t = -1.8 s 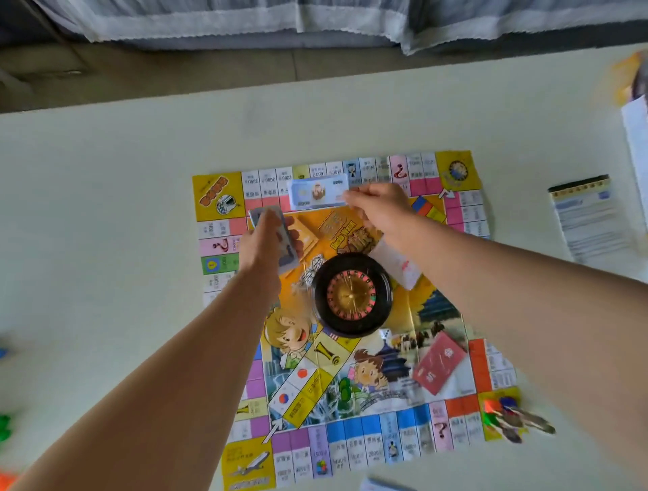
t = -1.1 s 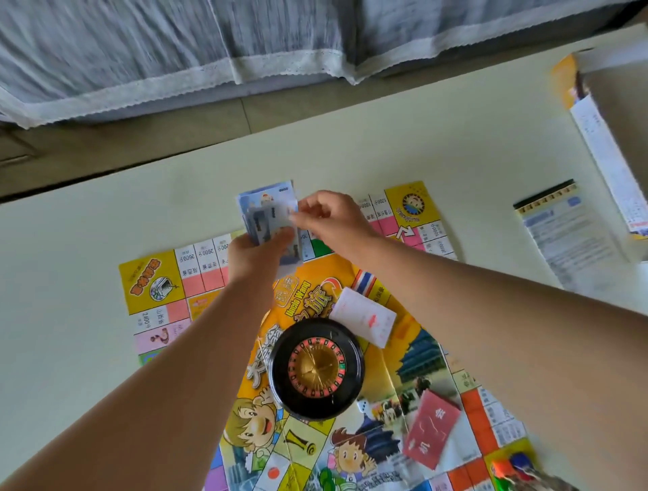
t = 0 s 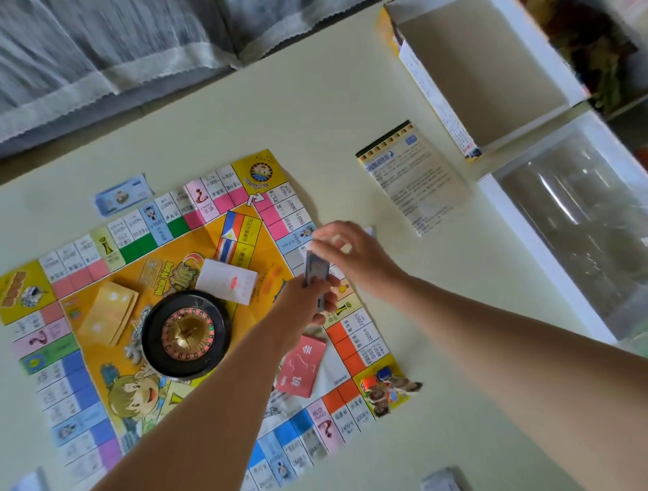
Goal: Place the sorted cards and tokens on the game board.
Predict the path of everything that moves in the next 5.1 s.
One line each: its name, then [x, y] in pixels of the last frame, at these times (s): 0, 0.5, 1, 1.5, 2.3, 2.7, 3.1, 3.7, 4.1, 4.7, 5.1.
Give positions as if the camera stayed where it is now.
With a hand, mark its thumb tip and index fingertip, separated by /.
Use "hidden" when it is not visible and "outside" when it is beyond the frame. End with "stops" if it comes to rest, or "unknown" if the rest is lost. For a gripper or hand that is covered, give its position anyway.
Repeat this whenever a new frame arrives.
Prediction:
stack of blue play money: [316, 277] [243, 369] [172, 476] [176, 404] stops
left hand: [327, 286]/[338, 286] [244, 372]/[249, 401] [157, 479]/[166, 476] [153, 451]/[159, 410] outside outside outside outside outside outside outside
right hand: [311, 243]/[312, 240] [228, 364]/[230, 369] [193, 465]/[192, 456] [208, 414]/[204, 414] outside/[181, 488] outside outside outside outside outside outside

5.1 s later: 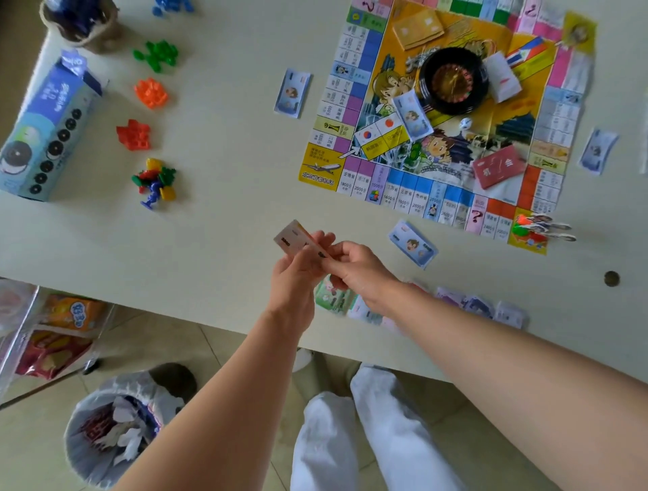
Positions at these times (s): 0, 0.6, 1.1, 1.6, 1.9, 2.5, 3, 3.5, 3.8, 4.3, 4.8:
stack of orange play money: [301, 244] [360, 241] [376, 229] [284, 141] [249, 107] [314, 70] [403, 16] outside outside [583, 90] [589, 124]
orange play banknote: hidden hidden [386, 221] [321, 132] [295, 102] [294, 98] stops
orange play banknote: hidden hidden hidden hidden hidden [334, 70] [452, 11] outside stops
orange play banknote: hidden hidden hidden hidden hidden hidden hidden hidden outside [596, 142] hidden
left hand: [316, 253]/[325, 238] [380, 251]/[386, 233] [399, 224]/[393, 224] [291, 142]/[305, 132] [256, 110]/[265, 97] [330, 67]/[333, 65] [411, 19]/[424, 11] outside [513, 0]/outside [604, 80]/[614, 90] [594, 131]/[594, 142]
right hand: [320, 263]/[321, 259] [428, 249]/[434, 251] [417, 215]/[416, 223] [325, 137]/[328, 141] [294, 97]/[308, 103] [349, 56]/[352, 56] [473, 14]/[479, 8] outside outside [617, 137]/[611, 143] [625, 91]/[613, 100]

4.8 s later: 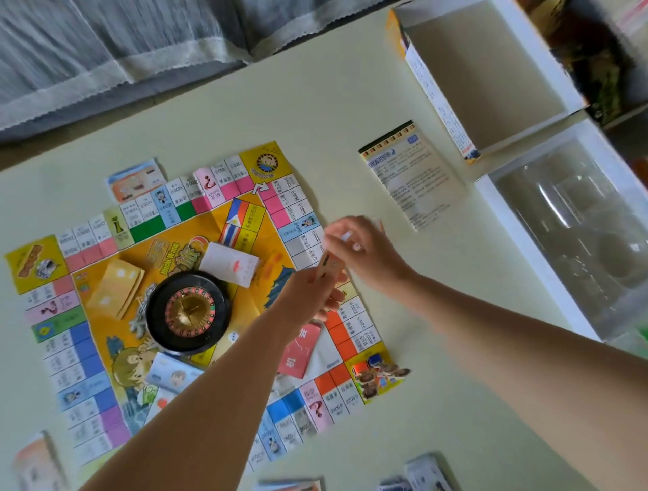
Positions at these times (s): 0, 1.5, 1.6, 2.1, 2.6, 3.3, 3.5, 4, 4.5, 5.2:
stack of orange play money: [328, 267] [176, 375] stops
left hand: [335, 275]/[344, 282] [167, 402]/[168, 394] [168, 402]/[170, 396] outside outside outside outside outside outside outside
right hand: [324, 238]/[326, 237] [188, 385]/[201, 364] [192, 384]/[200, 363] outside outside outside outside outside outside outside

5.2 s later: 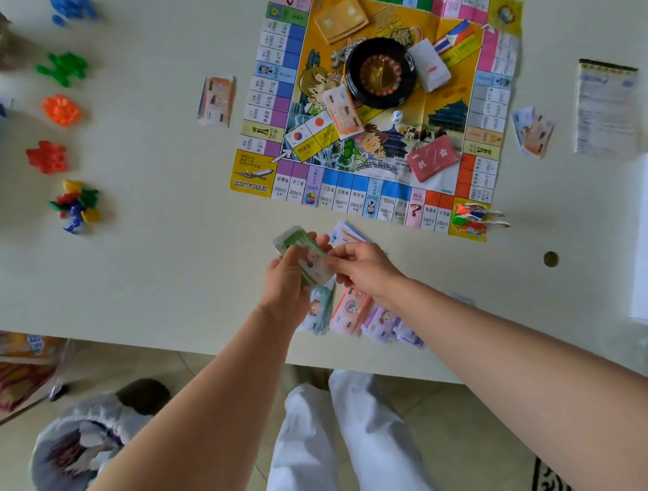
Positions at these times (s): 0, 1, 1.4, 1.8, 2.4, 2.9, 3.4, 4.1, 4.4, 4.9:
stack of green play money: [304, 255] [310, 230] [223, 161] [164, 121] [235, 65] outside outside [465, 60] [497, 101] [489, 120]
green play banknote: [315, 260] [363, 255] stops
green play banknote: hidden [321, 223] [257, 141] [221, 103] [214, 98] stops
green play banknote: hidden hidden hidden hidden [254, 53] outside outside stops
green play banknote: hidden hidden hidden hidden hidden hidden hidden [476, 77] [529, 141] [535, 141]
left hand: [310, 250]/[317, 238] [326, 223]/[321, 221] [227, 159]/[235, 147] [171, 121]/[174, 107] [250, 60]/[252, 58] outside outside [477, 59]/[474, 67] [506, 100]/[514, 105] [488, 133]/[487, 142]
right hand: [322, 260]/[323, 262] [330, 227]/[336, 227] [259, 146]/[270, 148] [215, 103]/[239, 106] [255, 52]/[267, 61] outside outside [495, 59]/[494, 60] [549, 124]/[545, 123] [491, 94]/[485, 105]

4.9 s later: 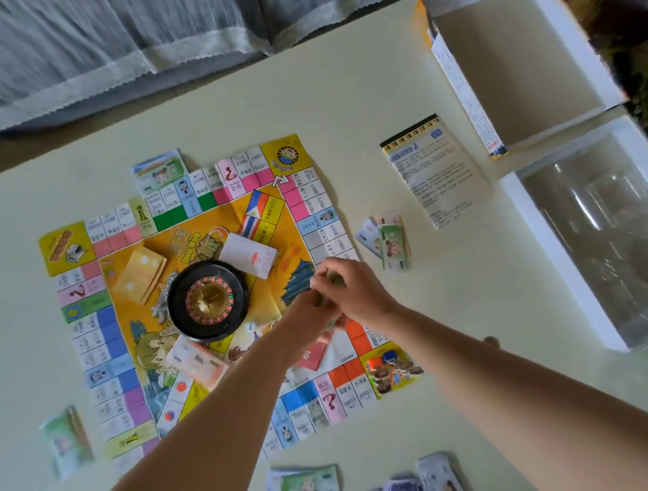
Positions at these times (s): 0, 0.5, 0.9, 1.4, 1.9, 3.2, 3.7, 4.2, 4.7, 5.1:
stack of green play money: [330, 292] [235, 396] [187, 373] [195, 364] [193, 370] stops
left hand: [338, 303]/[344, 306] [234, 403]/[235, 408] [172, 414]/[169, 397] [187, 389]/[184, 379] [184, 404]/[188, 388] outside outside outside outside outside
right hand: [311, 276]/[315, 284] [244, 389]/[244, 382] [209, 381]/[217, 374] [212, 369]/[227, 349] [219, 384]/[215, 370] outside outside outside outside outside

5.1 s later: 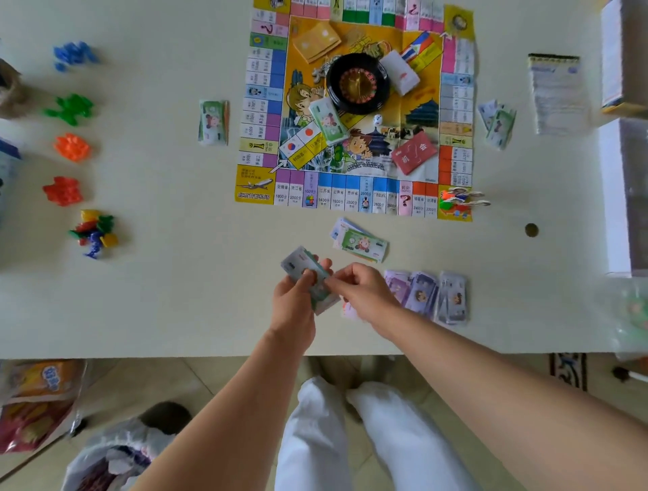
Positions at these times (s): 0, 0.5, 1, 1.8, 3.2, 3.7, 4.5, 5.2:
stack of teal play money: [309, 278] [335, 262] [335, 253] [212, 176] [270, 73] [323, 20] outside [456, 63]
teal play banknote: hidden [348, 246] [371, 231] hidden [352, 177] hidden hidden hidden
teal play banknote: hidden hidden hidden [237, 176] [214, 113] stops
teal play banknote: hidden hidden hidden hidden [291, 83] [347, 40] outside outside
left hand: [312, 272]/[318, 261] [339, 264]/[345, 252] [339, 254]/[337, 244] [237, 169]/[232, 169] [294, 78]/[288, 78] [338, 28]/[331, 30] [372, 7]/[381, 10] [464, 85]/[459, 82]
right hand: [326, 277]/[331, 281] [359, 253]/[363, 251] [379, 234]/[388, 230] [252, 173]/[253, 172] [294, 72]/[300, 71] [358, 29]/[363, 39] outside [460, 76]/[459, 82]

